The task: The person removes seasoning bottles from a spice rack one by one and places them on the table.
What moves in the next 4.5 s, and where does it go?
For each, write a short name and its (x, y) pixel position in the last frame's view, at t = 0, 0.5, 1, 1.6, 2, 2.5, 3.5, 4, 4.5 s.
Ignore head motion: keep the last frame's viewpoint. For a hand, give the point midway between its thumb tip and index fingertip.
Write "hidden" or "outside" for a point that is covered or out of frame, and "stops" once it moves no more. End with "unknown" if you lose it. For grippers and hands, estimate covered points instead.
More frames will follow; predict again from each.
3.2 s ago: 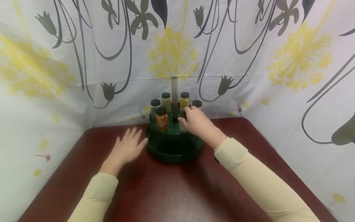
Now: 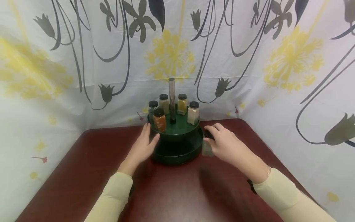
grey seasoning bottle with black cap: (207, 145) (213, 157) (214, 165) (216, 167) (215, 167) (214, 168) (214, 169) (214, 169) (216, 170)
right hand: (207, 134) (213, 147) (215, 156) (216, 158) (216, 159) (216, 161) (215, 163) (215, 162) (212, 149)

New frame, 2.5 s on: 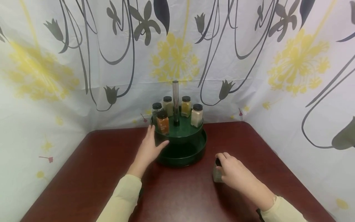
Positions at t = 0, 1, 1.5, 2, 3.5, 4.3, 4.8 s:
right hand: (219, 164) (219, 166) (219, 165) (216, 152) (187, 133) (183, 130) (171, 114)

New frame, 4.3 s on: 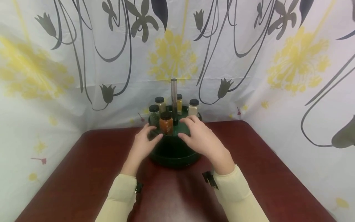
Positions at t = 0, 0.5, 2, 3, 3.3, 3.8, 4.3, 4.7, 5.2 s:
orange seasoning bottle with black cap: (166, 123) (164, 123) (164, 123) (167, 125) (169, 129) (176, 139) (178, 142) (180, 143) (181, 144)
right hand: (182, 129) (170, 113) (165, 112) (168, 114) (171, 118) (177, 128) (179, 131) (179, 132) (180, 134)

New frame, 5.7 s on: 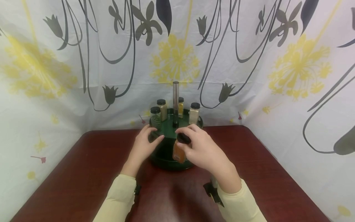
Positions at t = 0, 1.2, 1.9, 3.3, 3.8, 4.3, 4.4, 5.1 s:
orange seasoning bottle with black cap: (180, 149) (192, 164) (195, 168) (197, 173) stops
right hand: (179, 140) (192, 158) (198, 162) (199, 166) stops

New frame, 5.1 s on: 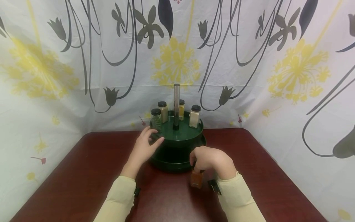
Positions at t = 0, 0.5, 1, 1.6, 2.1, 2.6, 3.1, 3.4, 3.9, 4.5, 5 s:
right hand: (198, 169) (198, 169) (198, 169) (197, 169) (196, 169) (196, 169) (197, 169) (196, 169) (197, 169) (196, 168) (192, 164)

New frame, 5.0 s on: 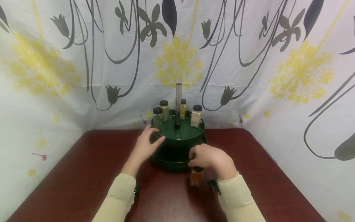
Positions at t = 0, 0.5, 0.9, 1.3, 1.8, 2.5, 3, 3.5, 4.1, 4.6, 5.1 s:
green herb bottle with black cap: (158, 118) (158, 118) (158, 118) (158, 118) (158, 118) (158, 118) (158, 118) (158, 118) (170, 122) (173, 123) (178, 124)
right hand: (193, 163) (195, 145) (202, 135) (202, 130) (201, 129) (200, 130) (196, 131) (183, 124) (171, 121) (176, 123) (180, 120)

